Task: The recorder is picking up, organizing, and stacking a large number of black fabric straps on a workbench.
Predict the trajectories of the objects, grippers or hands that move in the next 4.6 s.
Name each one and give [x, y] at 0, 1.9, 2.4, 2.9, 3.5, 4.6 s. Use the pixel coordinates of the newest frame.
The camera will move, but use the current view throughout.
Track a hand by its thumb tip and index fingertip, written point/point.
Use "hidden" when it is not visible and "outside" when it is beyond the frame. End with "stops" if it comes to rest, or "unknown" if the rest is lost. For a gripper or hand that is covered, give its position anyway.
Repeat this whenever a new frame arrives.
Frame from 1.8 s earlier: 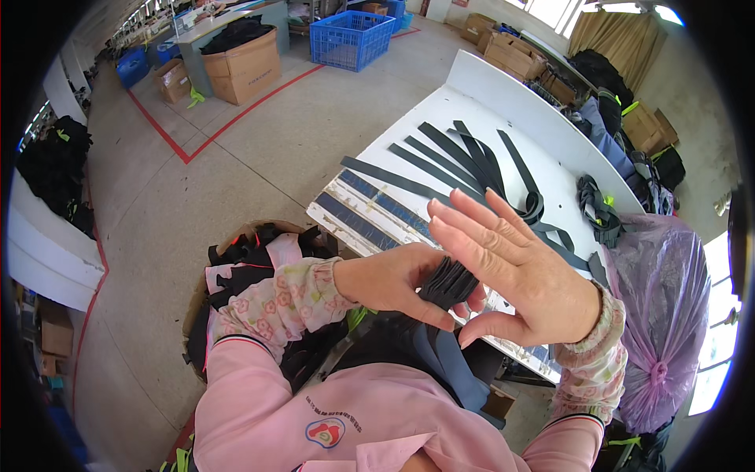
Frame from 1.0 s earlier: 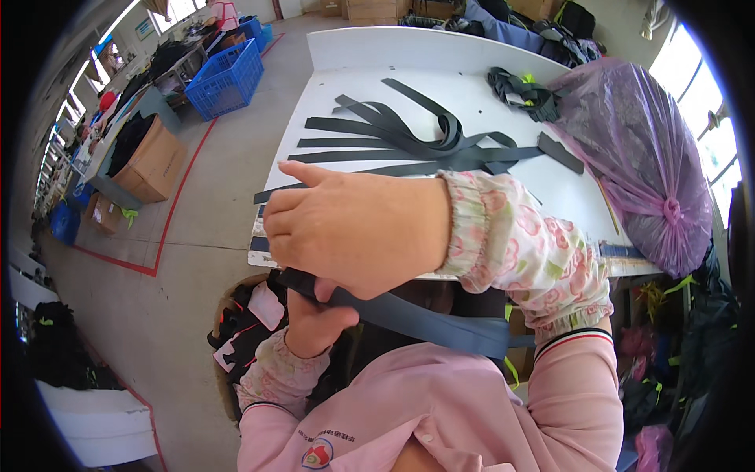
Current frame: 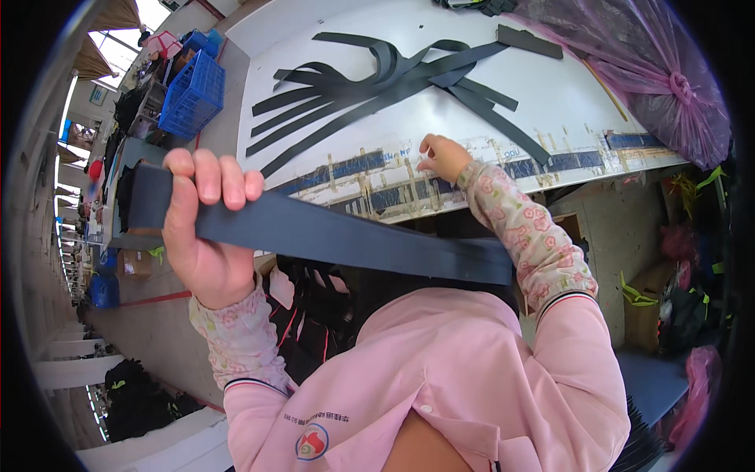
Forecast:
bundle of long black fabric straps: [383, 248] [453, 125] [436, 189] [402, 197] [391, 196] [382, 196]
right hand: [420, 167]/[425, 154] [501, 236]/[509, 206] [510, 255]/[514, 237] [570, 238]/[569, 217] [600, 159]/[590, 149] [533, 137]/[513, 135]

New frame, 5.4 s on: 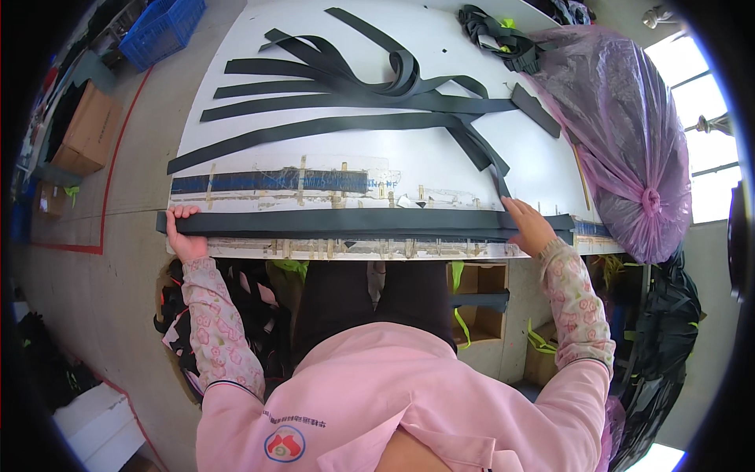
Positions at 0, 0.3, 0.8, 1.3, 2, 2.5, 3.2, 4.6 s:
bundle of long black fabric straps: [372, 223] [375, 224] [376, 228] [377, 228] [379, 229] [367, 227] [276, 229] [255, 230]
left hand: [166, 213]/[173, 214] [167, 212]/[173, 215] [166, 213]/[172, 214] [165, 215]/[171, 217] [165, 216]/[171, 218] [162, 219]/[168, 222] [185, 207]/[190, 208] [194, 224]/[187, 222]
right hand: [512, 242]/[505, 200] [501, 246]/[493, 214] [517, 251]/[514, 221] [526, 256]/[519, 209] [532, 251]/[528, 227] [546, 242]/[542, 223] [234, 207]/[227, 185] [224, 205]/[220, 187]

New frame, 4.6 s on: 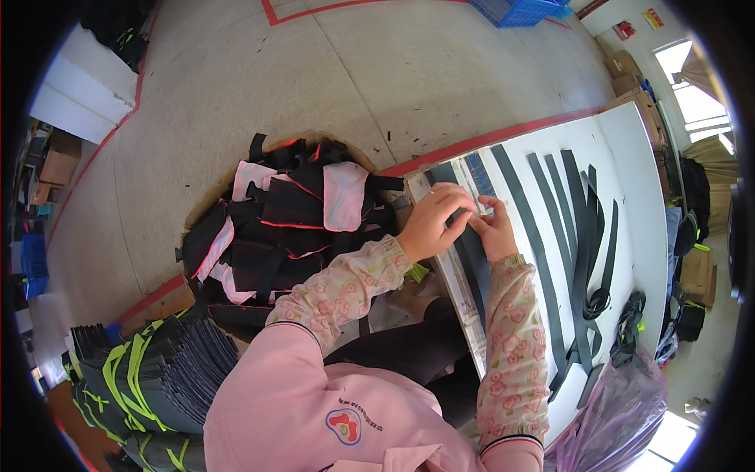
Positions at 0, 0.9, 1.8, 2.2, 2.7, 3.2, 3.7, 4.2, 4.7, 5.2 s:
bundle of long black fabric straps: [478, 277] [498, 340] [504, 364] [507, 390] [510, 386] [509, 382] [496, 349] [500, 346] [500, 338] [501, 340]
small white chalk piece: [522, 362] [522, 362] [522, 362] [522, 362] [522, 362] [522, 362] [523, 361] [525, 362] [502, 352] [496, 354]
left hand: [467, 214]/[470, 207] [447, 194]/[447, 191] [480, 314]/[485, 317] [471, 303]/[477, 304] [474, 292]/[480, 293] [474, 307]/[479, 308] [479, 327]/[486, 329] [483, 335]/[491, 335] stops
right hand: [470, 217]/[479, 200] [498, 385]/[513, 373] [503, 382]/[520, 377] [526, 432]/[524, 430] [537, 427]/[525, 425] [536, 427]/[524, 428] [514, 358]/[518, 356] [517, 359]/[520, 362] [494, 350]/[499, 346] [493, 354]/[496, 351]

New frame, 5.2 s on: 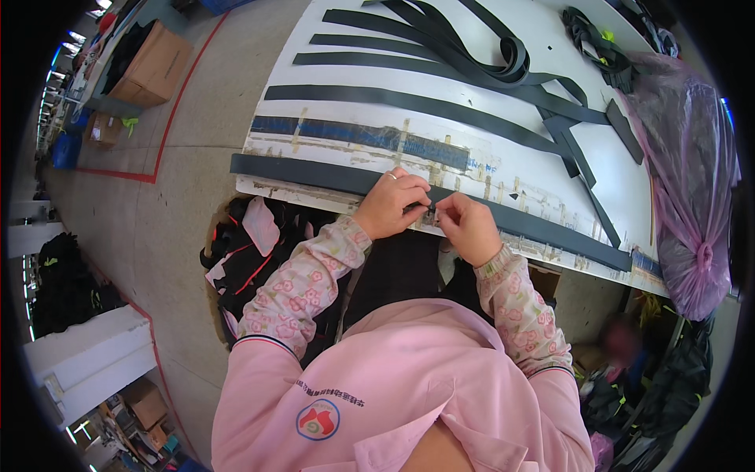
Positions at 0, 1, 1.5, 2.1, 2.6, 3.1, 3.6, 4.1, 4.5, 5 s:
bundle of long black fabric straps: [436, 196] [471, 208] [465, 207] [467, 207] [462, 206] [436, 196] [447, 202] [467, 208] [469, 207] [458, 205]
small white chalk piece: [436, 215] [529, 238] [502, 253] [507, 257] [544, 226] [434, 210] [508, 217] [530, 237] [538, 231] [464, 255]
left hand: [424, 211]/[425, 205] [411, 207]/[412, 200] [414, 206]/[414, 199] [416, 208]/[413, 200] [413, 197]/[410, 188] [421, 203]/[422, 192] [421, 204]/[422, 195] [417, 211]/[413, 193] [416, 208]/[413, 192] [416, 196]/[417, 179]
right hand: [447, 214]/[448, 209] [526, 235]/[528, 231] [499, 257]/[495, 236] [506, 260]/[501, 232] [537, 232]/[542, 196] [435, 212]/[435, 204] [510, 218]/[508, 214] [529, 235]/[529, 233] [534, 233]/[533, 229] [472, 245]/[470, 214]

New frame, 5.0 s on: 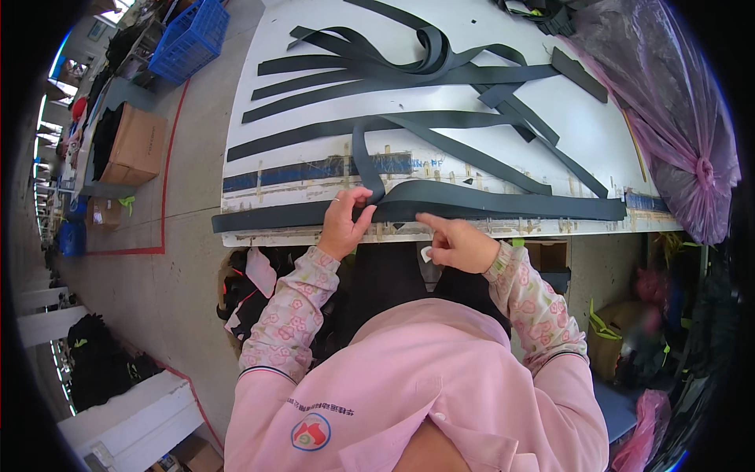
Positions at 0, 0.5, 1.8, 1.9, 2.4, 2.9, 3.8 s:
bundle of long black fabric straps: [413, 208] [393, 208] [429, 208] [424, 207] [392, 208] [407, 208] [432, 207]
small white chalk piece: [426, 254] [389, 217] [492, 208] [458, 229] [390, 217] [440, 209] [494, 209]
right hand: [436, 242]/[427, 213] [393, 217]/[394, 210] [494, 212]/[491, 206] [468, 230]/[463, 220] [394, 218]/[393, 212] [444, 210]/[443, 207] [496, 210]/[496, 208]

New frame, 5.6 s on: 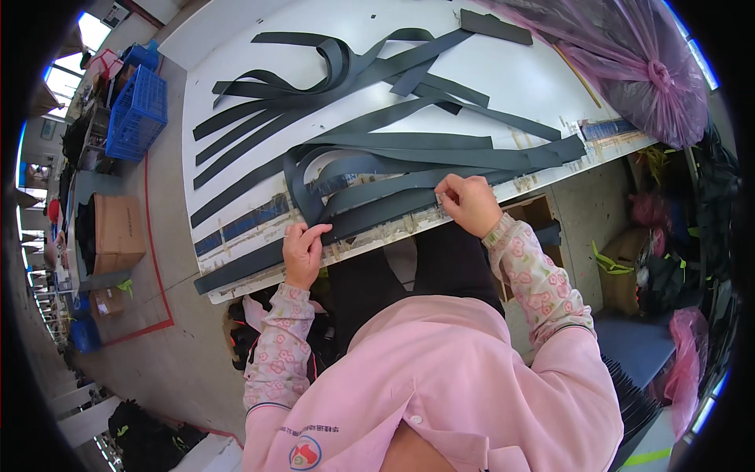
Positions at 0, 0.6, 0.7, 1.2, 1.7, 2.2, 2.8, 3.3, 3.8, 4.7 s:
bundle of long black fabric straps: [380, 210] [376, 213] [377, 204] [346, 223] [342, 223] [371, 215] [373, 213] [340, 227] [344, 225] [375, 213]
small white chalk piece: [439, 198] [377, 253] [360, 246] [348, 231] [349, 237] [442, 196] [431, 199] [347, 235] [362, 227] [440, 200]
left hand: [320, 237]/[327, 227] [326, 238]/[324, 229] [317, 234]/[316, 228] [337, 234]/[335, 218] [337, 234]/[334, 217] [339, 243]/[330, 222] [335, 241]/[329, 222] [329, 230]/[323, 204] [331, 232]/[332, 208] [337, 242]/[331, 221]
right hand: [445, 197]/[444, 194] [385, 248]/[371, 234] [364, 244]/[341, 222] [350, 232]/[350, 227] [353, 234]/[352, 229] [446, 195]/[447, 192] [435, 198]/[434, 196] [348, 234]/[348, 229] [364, 223]/[363, 221] [444, 197]/[441, 194]

